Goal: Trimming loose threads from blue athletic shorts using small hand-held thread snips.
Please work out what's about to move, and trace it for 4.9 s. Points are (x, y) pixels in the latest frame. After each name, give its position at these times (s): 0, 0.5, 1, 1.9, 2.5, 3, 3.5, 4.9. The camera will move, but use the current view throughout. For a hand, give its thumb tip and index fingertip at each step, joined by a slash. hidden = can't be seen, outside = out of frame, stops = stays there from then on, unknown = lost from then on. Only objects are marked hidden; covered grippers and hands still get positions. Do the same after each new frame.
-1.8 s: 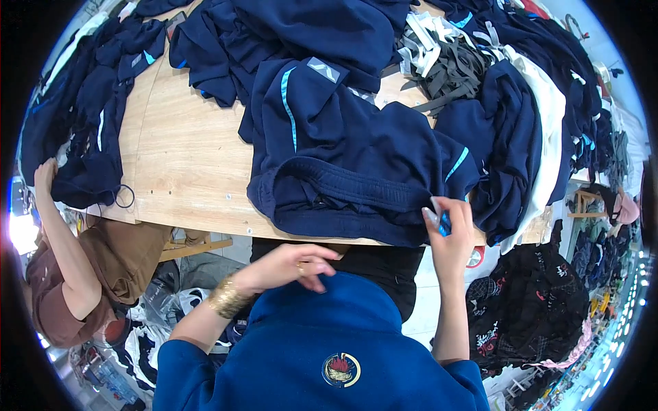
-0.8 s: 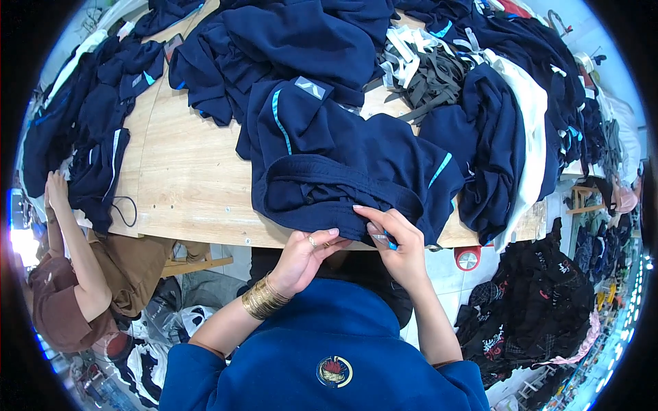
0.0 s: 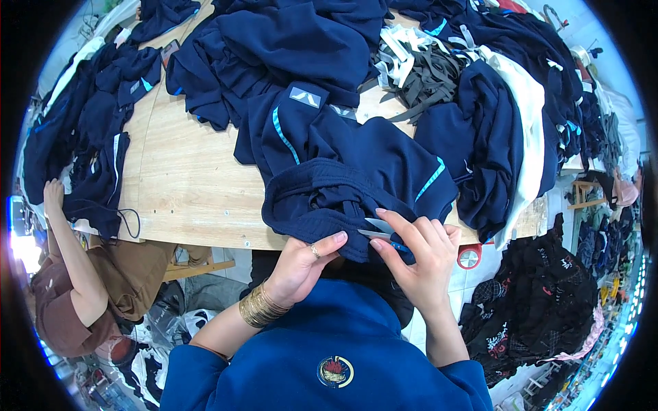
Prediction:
blue thread snips: (390, 236) (389, 236) (388, 237) (382, 257) (406, 249) (415, 232) (397, 239) (389, 265)
right hand: (375, 243)/(386, 215) (377, 241)/(388, 215) (378, 240)/(388, 217) (375, 240)/(370, 228) (376, 236)/(386, 226) (386, 231)/(397, 216) (380, 247)/(402, 228) (372, 246)/(372, 237)

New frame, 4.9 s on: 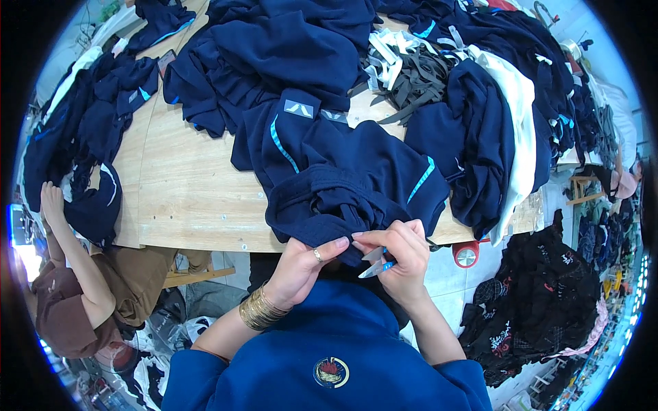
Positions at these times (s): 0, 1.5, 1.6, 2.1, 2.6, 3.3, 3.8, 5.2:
blue thread snips: (381, 262) (389, 242) (389, 242) (386, 241) (387, 245) (383, 244) (388, 246) (389, 256)
right hand: (364, 243)/(363, 235) (375, 245)/(392, 236) (374, 245)/(391, 236) (372, 242)/(388, 233) (373, 248)/(389, 238) (372, 245)/(387, 238) (374, 249)/(388, 239) (376, 257)/(391, 249)

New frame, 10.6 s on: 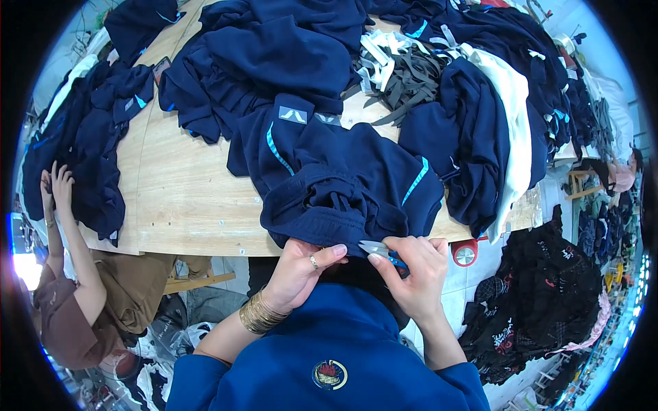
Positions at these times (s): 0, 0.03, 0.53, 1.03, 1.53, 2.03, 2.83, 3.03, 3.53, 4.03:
navy athletic shorts: (337, 178) (337, 178) (338, 178) (337, 177) (337, 179) (337, 180) (339, 176) (345, 182) (340, 255) (341, 223)
blue thread snips: (389, 256) (388, 255) (388, 254) (406, 242) (387, 245) (381, 243) (390, 238) (400, 219) (464, 216) (492, 197)
left hand: (343, 248)/(343, 228) (342, 248)/(343, 228) (342, 248)/(343, 227) (327, 234)/(342, 222) (323, 228)/(334, 217) (324, 232)/(333, 219) (331, 243)/(347, 225) (346, 245)/(345, 190) (313, 235)/(308, 224) (200, 155)/(198, 163)
right hand: (374, 253)/(388, 247) (373, 253)/(387, 248) (373, 252)/(385, 247) (392, 243)/(402, 237) (371, 245)/(384, 237) (367, 243)/(382, 235) (378, 234)/(377, 215) (378, 227)/(381, 226) (437, 258)/(430, 244) (473, 235)/(470, 215)

